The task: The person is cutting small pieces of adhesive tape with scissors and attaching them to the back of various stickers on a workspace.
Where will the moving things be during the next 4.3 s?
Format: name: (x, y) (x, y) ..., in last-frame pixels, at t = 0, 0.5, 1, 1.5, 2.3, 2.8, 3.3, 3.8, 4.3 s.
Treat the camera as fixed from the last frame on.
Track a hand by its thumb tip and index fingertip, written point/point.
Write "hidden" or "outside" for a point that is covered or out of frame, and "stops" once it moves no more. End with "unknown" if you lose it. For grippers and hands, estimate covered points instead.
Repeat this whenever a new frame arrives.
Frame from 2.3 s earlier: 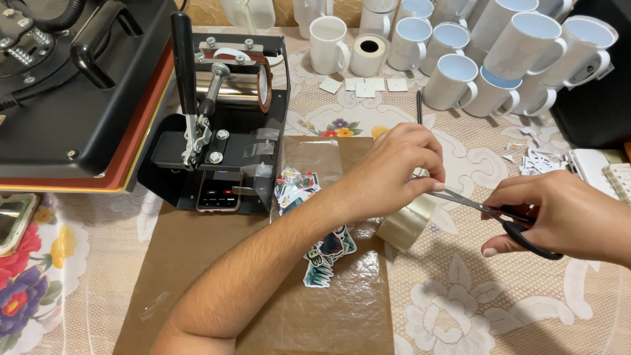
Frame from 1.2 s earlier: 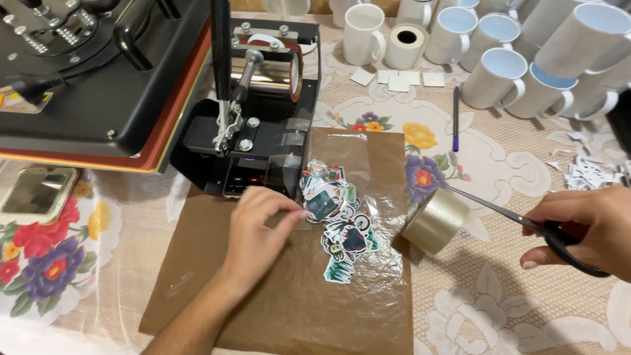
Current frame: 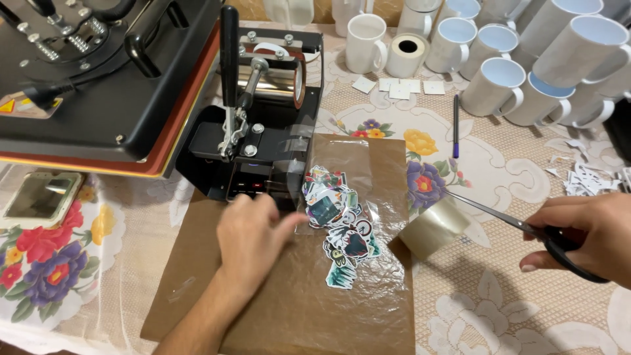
black-handled scissors: (532, 230) (526, 230) (565, 244) (520, 240) (521, 240) (523, 238) (526, 237) (527, 237) (512, 236)
small strip of clear tape: hidden hidden hidden hidden (472, 195) (198, 198) (184, 176) (181, 174) (177, 175)
left hand: (308, 216)/(270, 219) (468, 222)/(478, 205) (473, 203)/(467, 201) (476, 203)/(470, 199) (475, 199)/(471, 197) (198, 196)/(190, 198) (186, 173)/(176, 181) (188, 174)/(155, 170) (425, 230)/(437, 186)
right hand: (522, 268)/(530, 237) (528, 259)/(541, 240) (544, 268)/(569, 247) (500, 276)/(537, 262) (507, 277)/(533, 257) (511, 275)/(530, 255) (516, 275)/(532, 252) (515, 275)/(531, 253) (507, 260)/(529, 249)

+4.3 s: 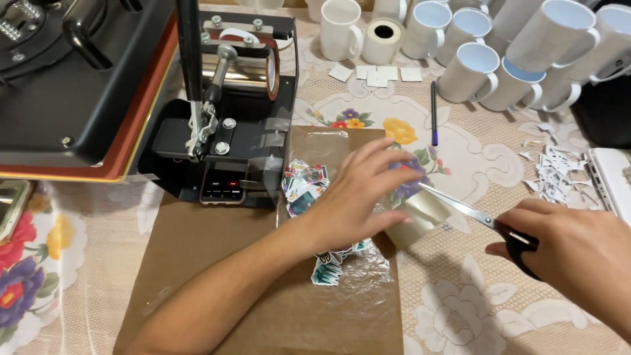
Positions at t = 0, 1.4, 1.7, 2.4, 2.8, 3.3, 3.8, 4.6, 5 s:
small scrap of clear tape: hidden hidden hidden (447, 189) (296, 204) (164, 195) (159, 188) (256, 194) (249, 194)
left hand: (409, 223)/(419, 178) (451, 194)/(446, 191) (450, 194)/(447, 190) (453, 189)/(448, 187) (301, 203)/(294, 201) (164, 194)/(156, 200) (160, 185)/(150, 191) (257, 200)/(250, 183) (250, 194)/(249, 195)
right hand: (487, 246)/(508, 233) (485, 265)/(498, 244) (479, 260)/(496, 240) (483, 255)/(504, 244) (482, 250)/(496, 236) (486, 253)/(498, 236) stops

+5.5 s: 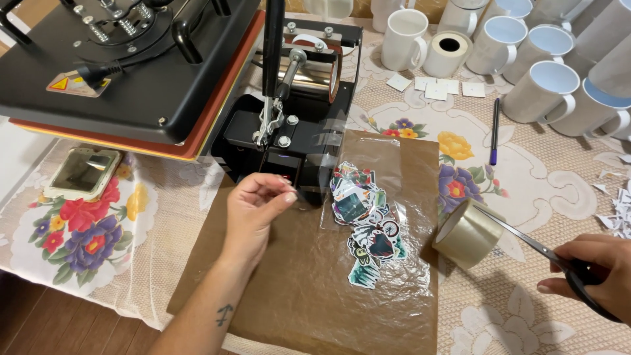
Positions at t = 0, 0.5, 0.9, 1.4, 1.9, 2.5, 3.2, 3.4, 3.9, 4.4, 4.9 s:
black-handled scissors: (555, 258) (555, 258) (552, 259) (551, 262) (550, 261) (546, 242) (516, 254) (509, 252) stops
small scrap of clear tape: (293, 191) (299, 191) (304, 182) (327, 229) (315, 255) hidden hidden hidden hidden hidden hidden
left hand: (294, 197)/(282, 186) (296, 193)/(303, 191) (299, 186)/(306, 185) (325, 235)/(330, 225) (321, 263)/(305, 227) (367, 271)/(345, 226) (429, 286)/(429, 275) (413, 286)/(420, 261) (312, 248)/(296, 222) (313, 191)/(305, 186) (311, 184)/(302, 179)
right hand: (540, 287)/(553, 269) (540, 286)/(553, 269) (536, 286)/(550, 272) (534, 287)/(549, 272) (535, 287)/(550, 271) (530, 270)/(547, 258) (514, 273)/(519, 245) (434, 299)/(435, 250) (355, 256)/(357, 243) (319, 188)/(326, 188) (321, 182)/(329, 180)

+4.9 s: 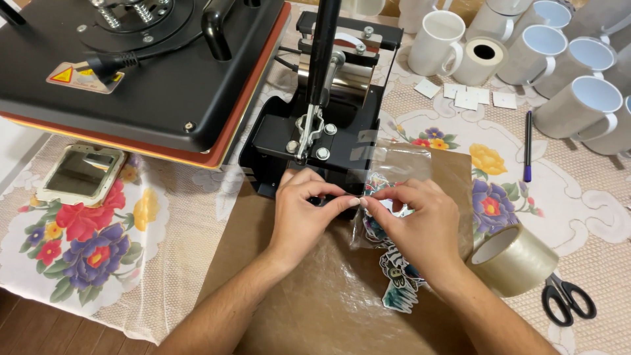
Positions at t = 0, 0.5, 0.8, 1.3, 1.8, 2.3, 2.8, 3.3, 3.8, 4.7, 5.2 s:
roll of clear packing tape: (513, 260) (513, 260) (513, 260) (522, 260) (606, 276) (599, 279) (607, 286) outside (623, 287) (599, 285) (565, 279)
left hand: (357, 202)/(345, 196) (357, 223)/(351, 223) (484, 268)/(478, 249) (543, 245)/(542, 247) (538, 288)/(524, 269) (575, 315)/(548, 286) (598, 328)/(555, 291) (595, 310)/(569, 305) (571, 304)/(566, 297) (563, 299)/(559, 292) (556, 299)/(547, 293)
right hand: (367, 201)/(376, 199) (385, 228)/(402, 208) (489, 285)/(507, 299) (500, 296)/(497, 284) (582, 319)/(550, 288) (563, 320)/(557, 296) (567, 327)/(552, 301) (572, 330)/(553, 302) (566, 326)/(550, 300) (548, 328)/(540, 304) (529, 320)/(527, 306)

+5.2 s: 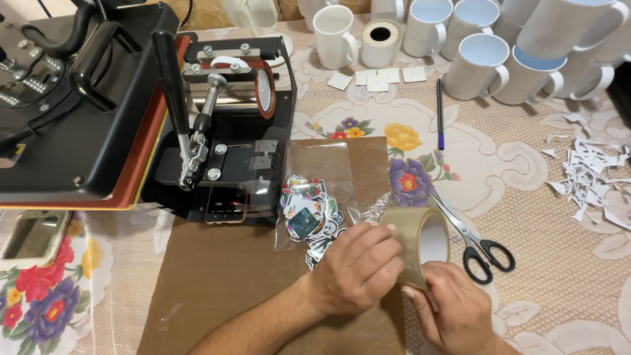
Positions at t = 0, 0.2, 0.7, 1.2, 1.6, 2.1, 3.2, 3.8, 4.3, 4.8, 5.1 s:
black-handled scissors: (469, 241) (469, 241) (469, 241) (469, 241) (469, 241) (469, 241) (487, 246) (555, 257) (526, 238) (531, 238) (532, 238)
roll of clear packing tape: (414, 245) (408, 244) (414, 231) (430, 243) (420, 229) hidden (436, 231) stops
left hand: (391, 268)/(398, 262) (395, 294)/(400, 280) (420, 291)/(419, 285) (432, 220)/(427, 236) (439, 197)/(434, 201) (451, 234)/(450, 244) (449, 200)/(452, 209) (467, 190)/(462, 201) (467, 188)/(463, 200) (471, 190)/(464, 199) (474, 186)/(464, 196)
right hand: (413, 288)/(417, 275) (415, 287)/(417, 278) (418, 265)/(426, 262) (406, 256)/(423, 259) (406, 249)/(415, 244) (423, 245)/(427, 238) (501, 260)/(493, 228) (554, 298)/(551, 249) (520, 267)/(507, 224) (522, 270)/(509, 230) (524, 265)/(518, 234)

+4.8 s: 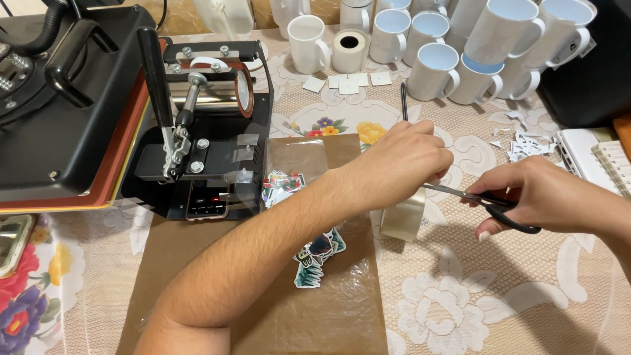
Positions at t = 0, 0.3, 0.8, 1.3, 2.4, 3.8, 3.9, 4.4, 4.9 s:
black-handled scissors: (481, 199) (482, 200) (467, 198) (454, 197) (460, 196) (475, 209) (470, 207) (461, 202) (462, 203)
left hand: (434, 171)/(428, 180) (436, 167)/(429, 177) (316, 245)/(316, 243) (257, 226)/(243, 224) (314, 255)/(288, 245) (420, 189)/(419, 189) (419, 188)/(418, 189) (420, 185)/(421, 187) (425, 183)/(431, 161)
right hand: (479, 240)/(467, 207) (481, 237)/(475, 211) (482, 236)/(475, 206) (479, 235)/(472, 202) (477, 231)/(474, 200) (476, 249)/(479, 219) (474, 250)/(476, 220) (465, 246)/(469, 221) (468, 244)/(473, 221)

